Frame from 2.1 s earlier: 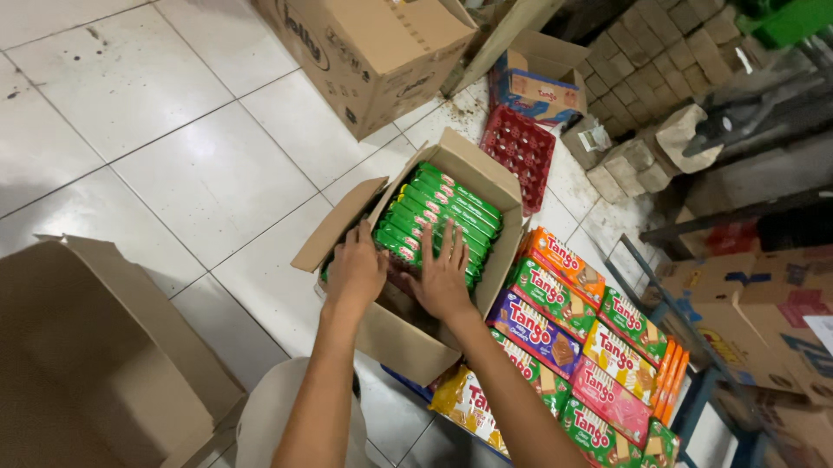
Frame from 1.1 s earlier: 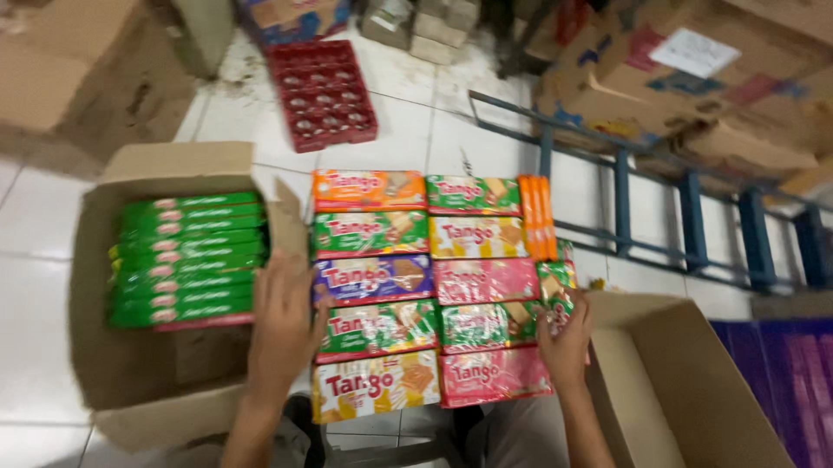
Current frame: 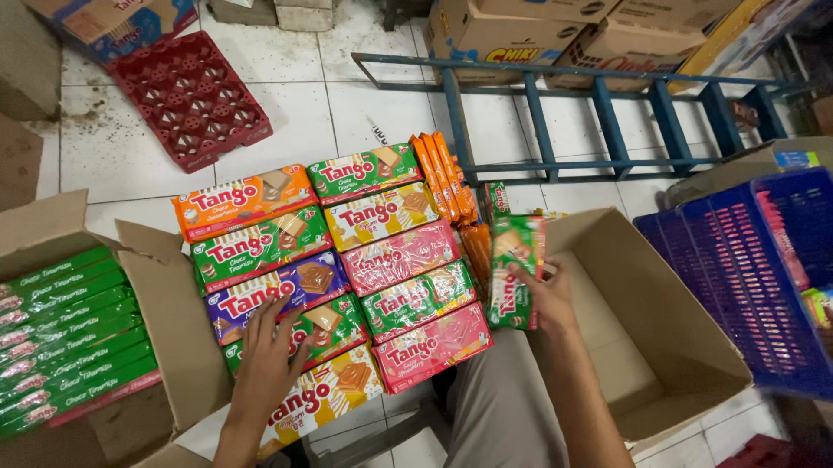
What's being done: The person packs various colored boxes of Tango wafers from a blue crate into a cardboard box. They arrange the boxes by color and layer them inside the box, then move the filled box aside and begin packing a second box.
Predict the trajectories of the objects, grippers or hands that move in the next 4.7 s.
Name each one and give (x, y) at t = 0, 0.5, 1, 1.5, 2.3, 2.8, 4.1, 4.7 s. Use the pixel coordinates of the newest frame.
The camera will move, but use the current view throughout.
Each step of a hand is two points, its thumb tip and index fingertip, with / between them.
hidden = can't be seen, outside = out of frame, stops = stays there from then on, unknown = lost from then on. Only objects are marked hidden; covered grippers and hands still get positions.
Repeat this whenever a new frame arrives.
stack of green Tango wafer packs: (515, 270) (427, 290) (123, 453) outside outside (81, 440) (96, 433) (106, 435)
left hand: (313, 345)/(303, 317) (316, 396)/(296, 329) outside/(65, 425) outside outside outside outside outside
right hand: (516, 274)/(544, 268) (447, 309)/(460, 277) (350, 413)/(300, 346) outside outside/(6, 448) (136, 419)/(111, 410) (115, 436)/(102, 435) (407, 341)/(411, 329)

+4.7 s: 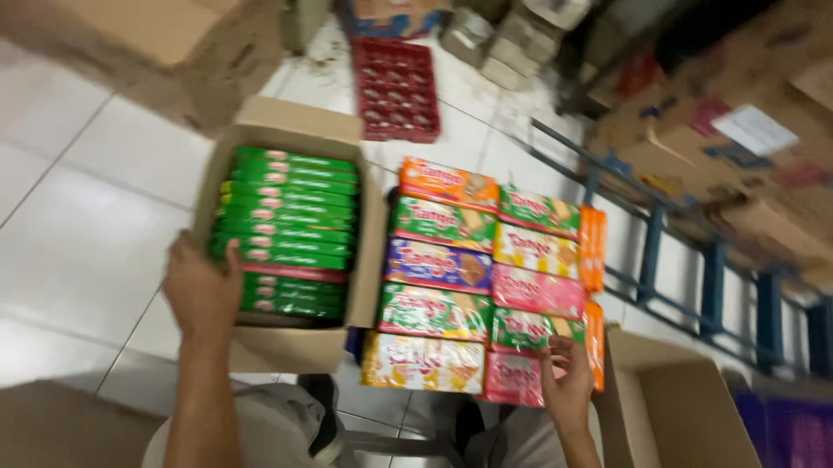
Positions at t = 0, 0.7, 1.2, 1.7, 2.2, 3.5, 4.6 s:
stack of pink Tango wafer packs: (521, 380) (523, 377) (538, 382) (586, 376) (414, 313) (265, 282) (298, 289)
left hand: (232, 251)/(190, 242) (474, 326)/(472, 300) (464, 326)/(462, 303) (475, 345)/(479, 313) (352, 319)/(350, 245) (171, 239)/(190, 255) (230, 255)/(206, 261)
right hand: (547, 356)/(554, 349) (560, 394)/(576, 397) (583, 393)/(599, 387) (644, 389)/(651, 367) (479, 343)/(491, 306) (297, 317)/(275, 275) (599, 333)/(615, 333)

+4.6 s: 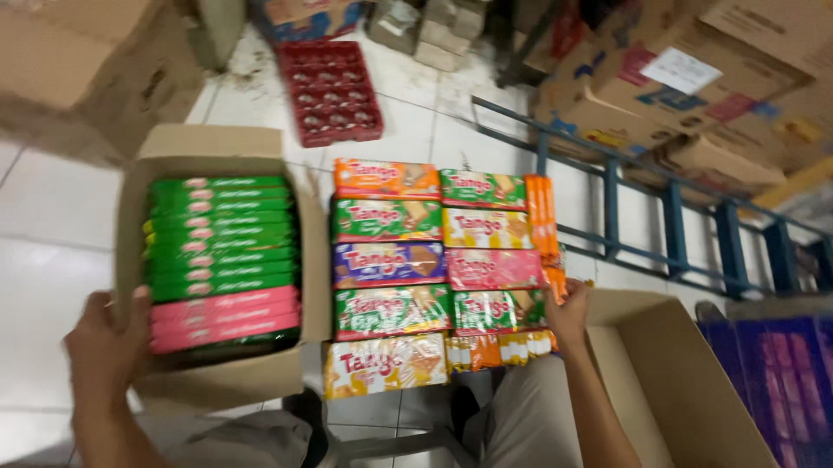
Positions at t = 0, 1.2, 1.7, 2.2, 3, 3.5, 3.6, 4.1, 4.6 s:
stack of orange Tango wafer packs: (541, 216) (538, 203) (541, 207) (560, 208) (261, 268) (222, 248) (218, 254) (211, 302) (196, 215)
left hand: (144, 300)/(123, 312) (257, 251)/(222, 235) (245, 252)/(222, 239) (256, 252)/(252, 238) (173, 324)/(156, 247) (104, 318)/(110, 248) (123, 287)/(127, 254) (124, 266)/(126, 253) (94, 261)/(81, 263)
right hand: (551, 293)/(567, 289) (536, 236)/(544, 216) (543, 238)/(557, 217) (602, 249)/(571, 235) (367, 256)/(305, 285) (263, 275)/(282, 232) (238, 282)/(254, 218) (195, 314)/(210, 279) (188, 231)/(203, 236)

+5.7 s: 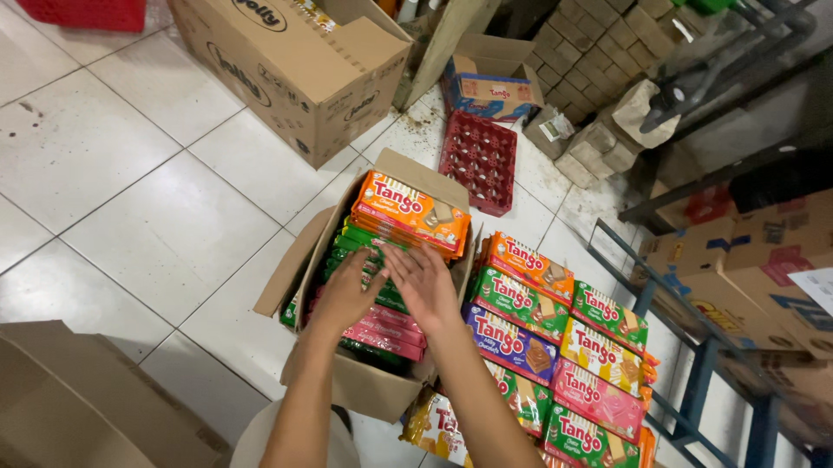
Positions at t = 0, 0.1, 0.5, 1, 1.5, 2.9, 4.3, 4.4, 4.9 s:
stack of pink Tango wafer packs: (597, 398) (597, 398) (597, 398) (596, 400) (607, 403) (394, 262) (390, 255) stops
left hand: (390, 280)/(374, 259) (393, 287)/(380, 264) (433, 321)/(442, 288) (453, 307)/(465, 292) (462, 289)/(456, 283) (375, 254)/(351, 242) (408, 309)/(411, 246) (428, 315)/(440, 250) (492, 321)/(497, 292)
right hand: (422, 250)/(407, 255) (443, 273)/(424, 255) (620, 448)/(617, 440) (632, 426)/(655, 425) (641, 422)/(650, 426) (428, 292)/(442, 283) outside outside outside

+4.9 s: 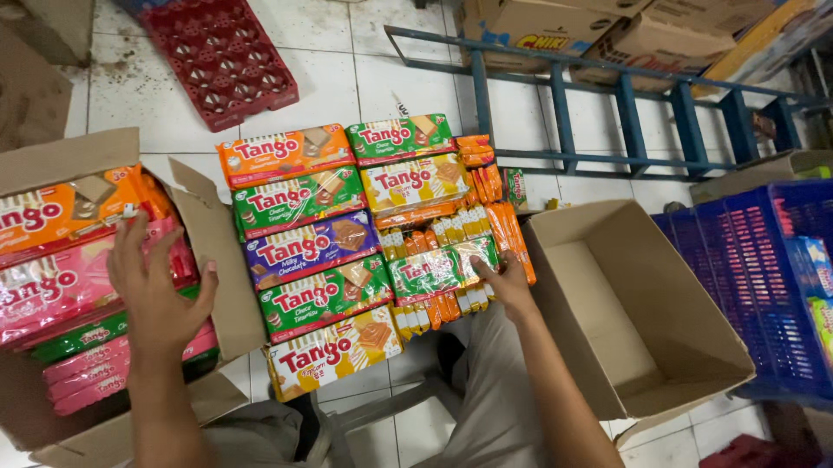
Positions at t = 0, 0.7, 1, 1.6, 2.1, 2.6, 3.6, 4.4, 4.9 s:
stack of green Tango wafer packs: (442, 269) (395, 236) (188, 316) (133, 322) (160, 322) outside stops
open cardboard box of wafers: (104, 299) (104, 299) (104, 299) (104, 299) (104, 299) (74, 331) (230, 253) (169, 201) (88, 130)
cardboard box of green wafers: hidden hidden hidden hidden outside (40, 391) (143, 320) (117, 275) (72, 217)
left hand: (209, 270)/(181, 240) (22, 305)/(8, 294) outside outside outside outside (63, 422)/(140, 385) (19, 349)/(88, 331) outside/(66, 262)
right hand: (476, 266)/(497, 269) (439, 240)/(460, 214) (198, 311)/(273, 282) (84, 348)/(175, 314) (137, 405)/(138, 304) (134, 414)/(138, 321) (279, 336)/(262, 337) (290, 279)/(270, 280) (198, 212)/(176, 213)

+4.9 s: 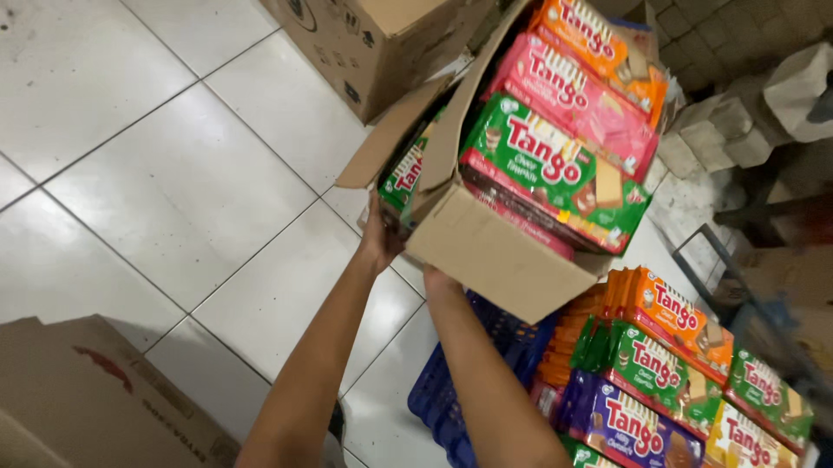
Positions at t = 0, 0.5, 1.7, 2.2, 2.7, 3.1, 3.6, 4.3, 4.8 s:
open cardboard box of wafers: (540, 156) (551, 139) (577, 128) stops
cardboard box of green wafers: (406, 169) (420, 146) (437, 181) stops
empty brown cardboard box: (91, 403) (91, 403) (124, 363) (304, 318) (377, 351) (379, 347) (414, 358) stops
left hand: (374, 187)/(384, 207) (394, 159)/(402, 182) (239, 406)/(233, 420) (386, 415)/(384, 414) outside/(429, 452) outside/(444, 430) outside outside outside
right hand: (484, 251)/(462, 230) (509, 222)/(483, 198) outside outside outside outside outside outside outside

